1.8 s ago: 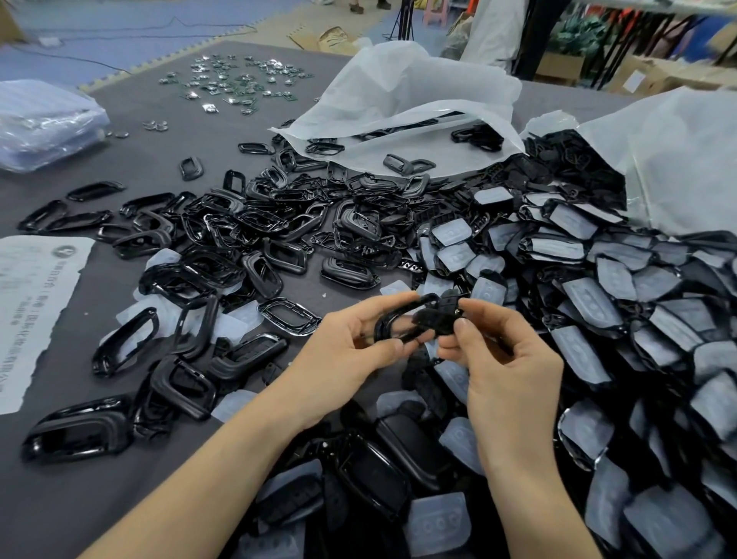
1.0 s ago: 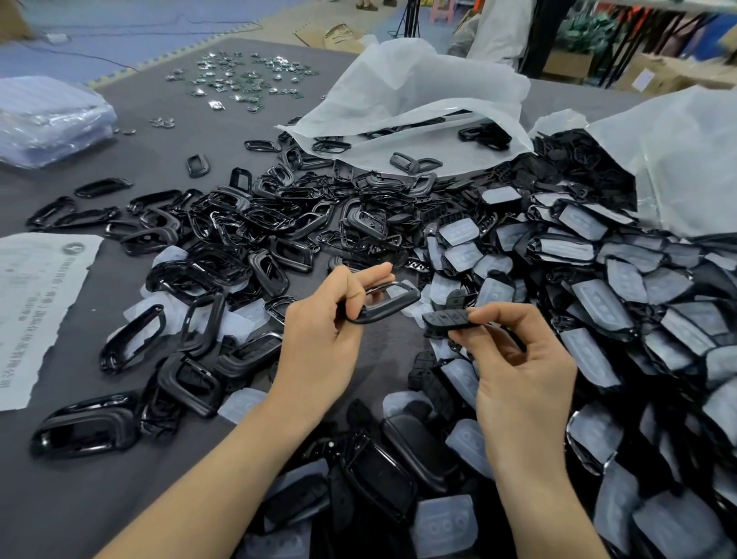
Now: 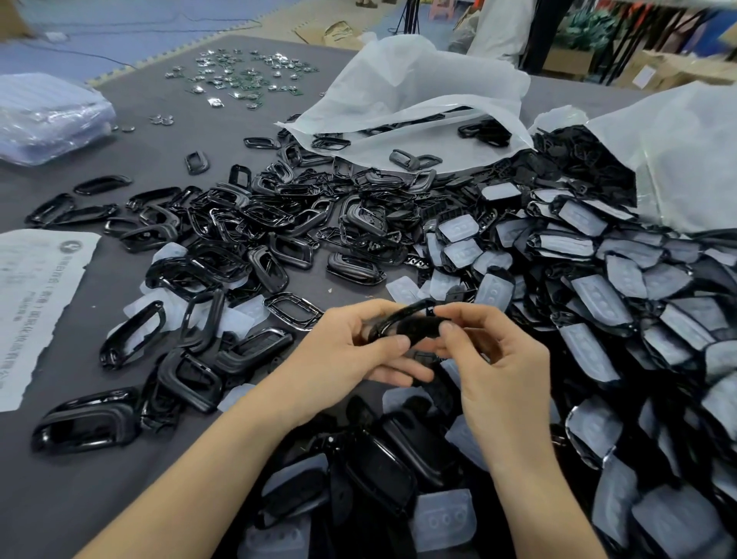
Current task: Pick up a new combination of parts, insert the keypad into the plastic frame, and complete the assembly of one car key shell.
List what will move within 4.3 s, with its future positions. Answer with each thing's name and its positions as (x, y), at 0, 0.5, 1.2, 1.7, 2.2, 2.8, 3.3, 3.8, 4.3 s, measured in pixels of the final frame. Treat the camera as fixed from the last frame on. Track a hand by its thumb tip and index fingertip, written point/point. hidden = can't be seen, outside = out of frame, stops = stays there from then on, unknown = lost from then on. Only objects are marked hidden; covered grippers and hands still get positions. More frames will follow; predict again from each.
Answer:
black plastic key frame: (401, 319) (405, 335) (409, 339) (403, 349) (363, 298) (347, 285) (376, 298) (396, 308) (392, 307)
black button keypad: (419, 328) (410, 340) (411, 340) (405, 357) (364, 298) (347, 283) (379, 294) (399, 305) (394, 304)
translucent silicone pad: (407, 290) (407, 290) (407, 290) (407, 290) (407, 290) (397, 299) (448, 256) (462, 292) (440, 301)
left hand: (409, 338)/(426, 320) (423, 358)/(442, 325) (420, 351)/(443, 330) (403, 354)/(432, 346) (362, 290)/(368, 279) (349, 279)/(350, 269) (379, 296)/(383, 277) (395, 312)/(379, 296) (394, 313)/(393, 306)
right hand: (441, 323)/(432, 316) (431, 328)/(424, 324) (428, 332)/(450, 314) (419, 348)/(424, 345) (483, 292)/(471, 279) (381, 294)/(402, 295) (445, 250)/(438, 239) (405, 276)/(401, 289) (399, 296)/(399, 292)

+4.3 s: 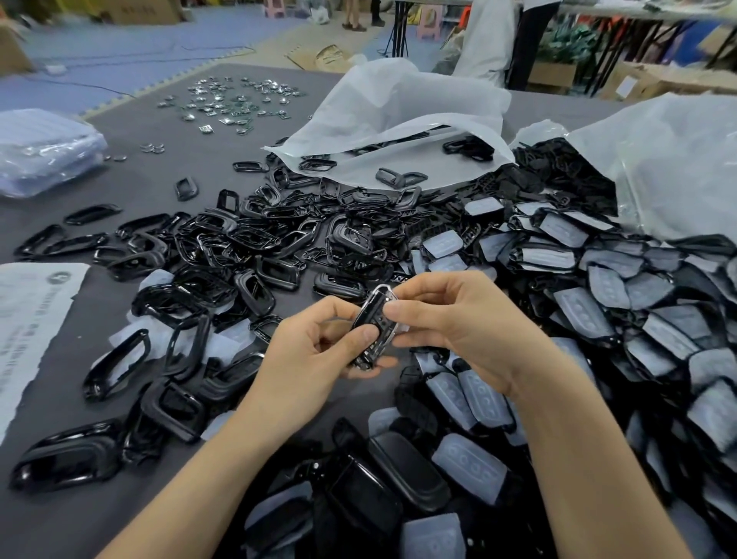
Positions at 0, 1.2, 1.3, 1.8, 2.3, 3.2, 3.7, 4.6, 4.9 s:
black plastic key frame: (374, 327) (366, 301) (365, 300) (329, 283) (327, 286) (385, 321) (389, 327) (387, 341) (394, 332)
black button keypad: (375, 325) (369, 298) (368, 298) (331, 281) (329, 283) (387, 318) (392, 324) (388, 342) (396, 330)
translucent silicone pad: (402, 328) (393, 310) (394, 310) (413, 238) (404, 329) (418, 334) (430, 355) (418, 329) (402, 354)
left hand: (375, 334)/(376, 326) (354, 317)/(370, 308) (353, 317)/(366, 309) (323, 297)/(330, 289) (323, 298)/(327, 292) (379, 333)/(388, 326) (382, 338)/(386, 326) (377, 341)/(397, 315) (381, 341)/(399, 317)
right hand: (380, 316)/(381, 312) (389, 318)/(387, 288) (393, 318)/(395, 289) (430, 243)/(421, 230) (424, 315)/(406, 312) (429, 329)/(441, 312) (443, 337)/(434, 334) (434, 334)/(430, 330) (414, 345)/(421, 342)

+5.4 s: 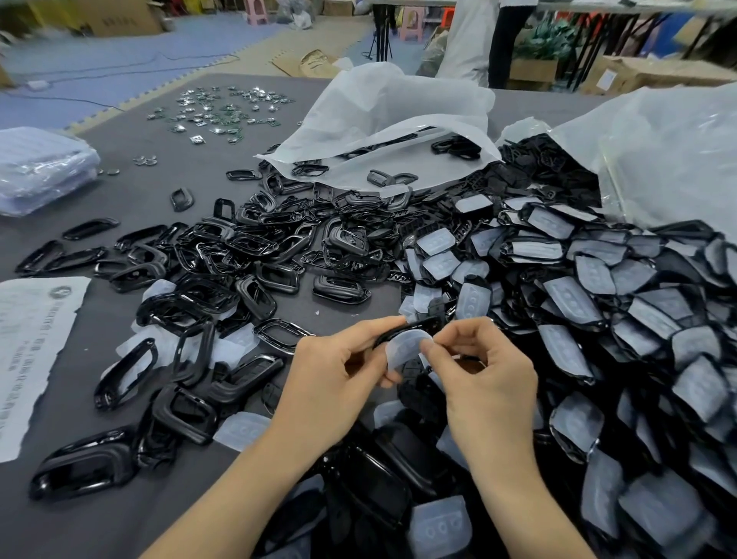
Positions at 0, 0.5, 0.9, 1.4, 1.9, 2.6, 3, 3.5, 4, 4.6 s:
black plastic key frame: (405, 335) (416, 346) (413, 356) (401, 364) (406, 370) (391, 375) (380, 368) (388, 359) (398, 350) (402, 357)
translucent silicone pad: (407, 348) (417, 349) (413, 355) (402, 364) (408, 372) (389, 375) (380, 369) (388, 361) (398, 350) (406, 357)
left hand: (394, 347)/(412, 315) (393, 353)/(417, 332) (387, 355)/(417, 342) (395, 349)/(409, 348) (398, 349)/(414, 355) (398, 365)/(402, 365) (388, 360)/(391, 359) (373, 346)/(402, 351) (379, 328)/(399, 334) (398, 336)/(411, 306)
right hand: (418, 340)/(432, 347) (424, 347)/(440, 325) (425, 354)/(426, 337) (417, 347)/(409, 347) (420, 359)/(418, 357) (400, 370)/(398, 362) (394, 362)/(389, 358) (403, 354)/(403, 351) (418, 329)/(408, 331) (417, 350)/(422, 349)

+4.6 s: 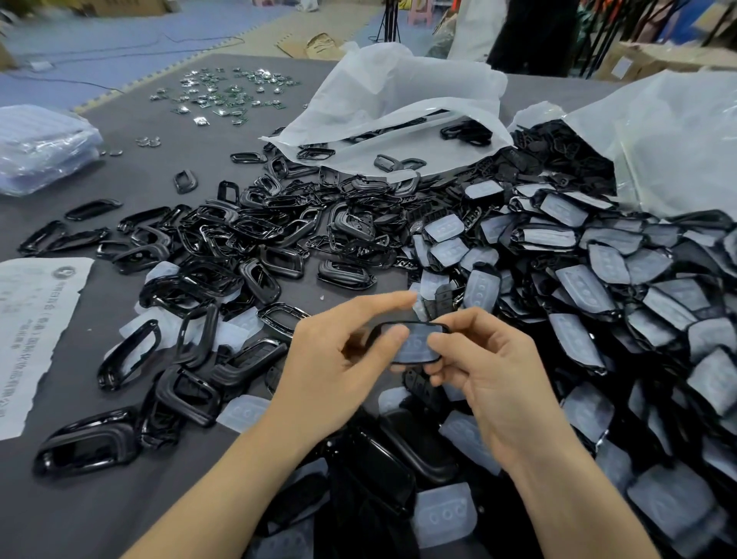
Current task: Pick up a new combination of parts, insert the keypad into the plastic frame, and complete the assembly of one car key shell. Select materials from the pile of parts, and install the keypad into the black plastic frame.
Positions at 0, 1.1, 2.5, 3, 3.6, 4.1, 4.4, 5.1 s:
black plastic key frame: (409, 342) (418, 328) (451, 344) (545, 313) (604, 305) (657, 298) stops
translucent silicone pad: (413, 342) hidden (456, 352) (554, 311) (613, 302) (657, 295) stops
black plastic key frame: (346, 274) (346, 274) (346, 274) (346, 274) (346, 274) (329, 293) (346, 297) (306, 279)
left hand: (406, 322)/(419, 290) (394, 308)/(432, 317) (424, 370)/(451, 347) (429, 364)/(459, 319) (334, 306)/(354, 286) (327, 308)/(331, 262) (346, 297)/(359, 256) (299, 274)/(314, 273)
right hand: (424, 337)/(430, 335) (455, 305)/(453, 323) (451, 321)/(452, 315) (565, 271)/(575, 283) (594, 216)/(602, 220) (339, 284)/(346, 268) (342, 320)/(344, 313) (420, 262)/(405, 264)

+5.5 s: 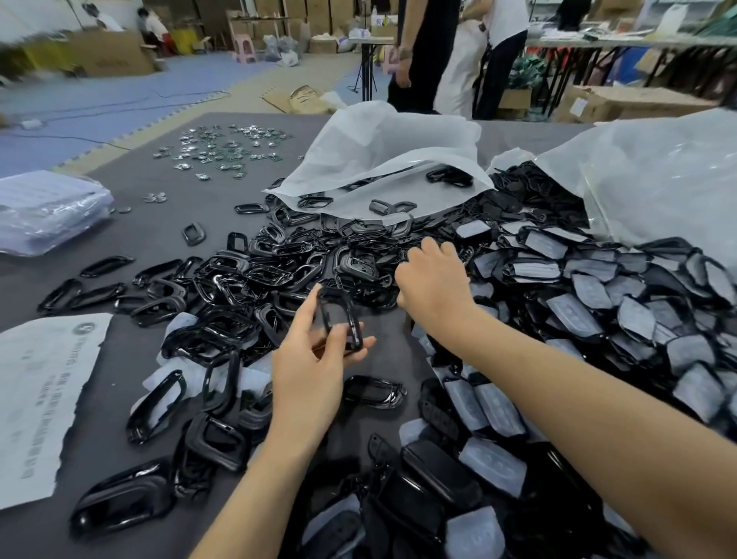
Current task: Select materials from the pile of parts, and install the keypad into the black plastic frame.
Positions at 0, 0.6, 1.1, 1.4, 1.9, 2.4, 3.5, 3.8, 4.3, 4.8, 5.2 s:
black plastic key frame: (340, 319) (414, 351) (421, 357) (419, 355) (433, 357) (437, 359) (418, 345) (411, 346) (426, 368) (439, 385) (446, 375)
black button keypad: hidden (440, 371) (454, 365) (460, 362) (459, 368) (462, 368) (454, 368) (454, 369) (430, 375) (439, 382) (447, 370)
left hand: (339, 321)/(325, 280) (419, 370)/(409, 302) (419, 373)/(424, 319) (418, 375)/(421, 326) (425, 381)/(444, 352) (428, 379)/(445, 354) (412, 346)/(416, 364) (396, 341)/(405, 350) (411, 352)/(429, 364) (422, 363)/(448, 367) (426, 376)/(439, 352)
right hand: (409, 281)/(414, 286) (439, 377)/(455, 366) (454, 369)/(456, 366) (457, 367)/(460, 361) (468, 367)/(470, 362) (468, 367)/(463, 357) (458, 370)/(456, 363) (465, 365)/(464, 365) (448, 371)/(439, 358) (443, 387)/(453, 392) (450, 378)/(465, 393)

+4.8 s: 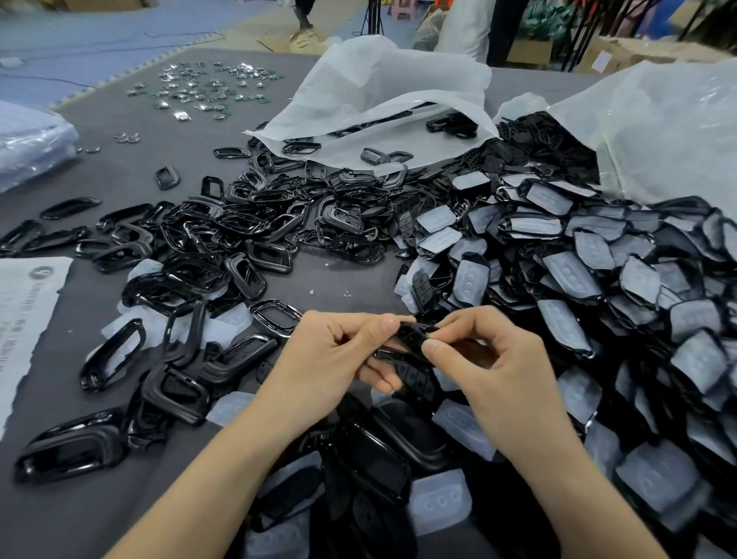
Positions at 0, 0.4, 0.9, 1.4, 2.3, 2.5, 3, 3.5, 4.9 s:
black plastic key frame: (412, 341) (420, 331) (423, 337) (423, 342) (371, 325) (367, 320) (347, 308) (355, 311) (405, 321)
black button keypad: (415, 339) (424, 327) (425, 330) (422, 336) (373, 326) (370, 321) (350, 310) (355, 309) hidden
translucent silicone pad: hidden hidden hidden hidden hidden hidden hidden (412, 240) (424, 347)
assembled key shell with pad: hidden hidden hidden hidden (423, 360) (464, 387) stops
left hand: (396, 318)/(425, 324) (400, 332)/(416, 306) (408, 336)/(421, 316) (403, 344)/(415, 328) (367, 308)/(378, 314) (358, 303)/(369, 309) (343, 292)/(350, 296) (356, 313)/(350, 259) (413, 352)/(417, 274)
right hand: (420, 345)/(429, 350) (428, 336)/(442, 352) (425, 339)/(439, 354) (422, 349)/(442, 346) (431, 314)/(436, 327) (451, 285)/(440, 276) (409, 276)/(414, 272) (415, 221)/(414, 226) (404, 361)/(415, 339)

